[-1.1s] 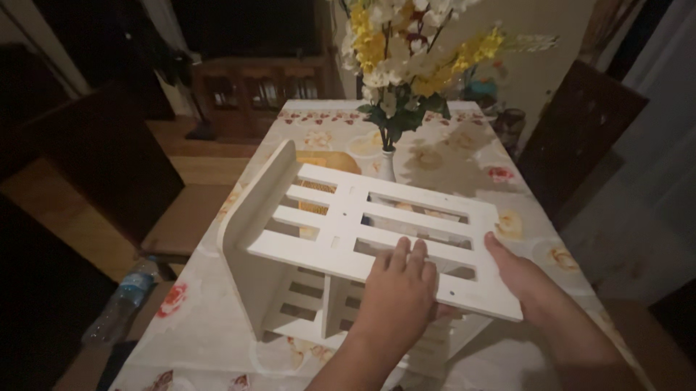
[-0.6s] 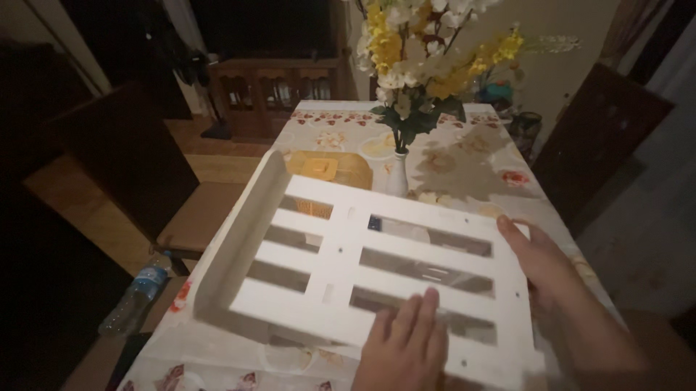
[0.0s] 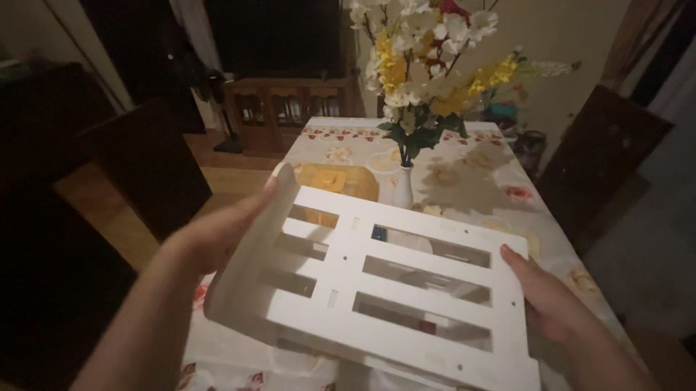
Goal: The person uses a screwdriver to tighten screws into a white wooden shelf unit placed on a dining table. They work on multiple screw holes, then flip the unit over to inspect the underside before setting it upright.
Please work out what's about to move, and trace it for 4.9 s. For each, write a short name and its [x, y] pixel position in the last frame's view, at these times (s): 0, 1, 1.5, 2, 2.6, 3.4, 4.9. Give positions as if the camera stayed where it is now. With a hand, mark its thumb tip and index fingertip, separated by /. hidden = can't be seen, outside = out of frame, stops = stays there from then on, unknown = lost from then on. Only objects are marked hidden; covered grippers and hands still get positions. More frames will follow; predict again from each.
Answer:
white wooden shelf unit: [370, 285] [389, 287] [382, 307] [375, 326] [367, 327] [390, 316] [405, 277]
left hand: [274, 181]/[282, 212] [266, 259]/[265, 244] [254, 325]/[258, 314] [217, 363]/[237, 368] [208, 371]/[261, 368] [265, 390]/[269, 382] [292, 200]/[315, 211]
right hand: [502, 248]/[492, 257] [494, 278]/[504, 267] [489, 340]/[507, 301] outside/[489, 342] [479, 324]/[495, 310] [270, 318]/[272, 309] [332, 274]/[349, 259]

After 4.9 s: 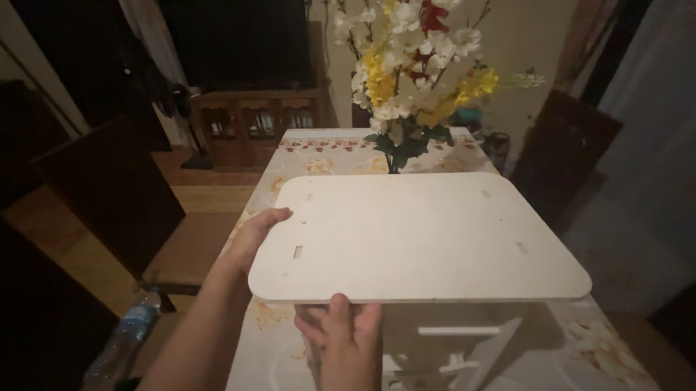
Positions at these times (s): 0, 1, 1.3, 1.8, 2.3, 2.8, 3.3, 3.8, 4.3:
left hand: [288, 212]/[311, 221] [260, 155]/[296, 153] [263, 166]/[296, 165] [267, 169]/[300, 172] [273, 167]/[301, 174] [280, 169]/[304, 177] [278, 167]/[305, 177] [284, 169]/[306, 178] [287, 169]/[303, 179]
right hand: [343, 291]/[355, 271] [521, 161]/[502, 159] [503, 171]/[490, 166] [511, 176]/[498, 177] [508, 180]/[498, 180] [502, 184]/[497, 185] stops

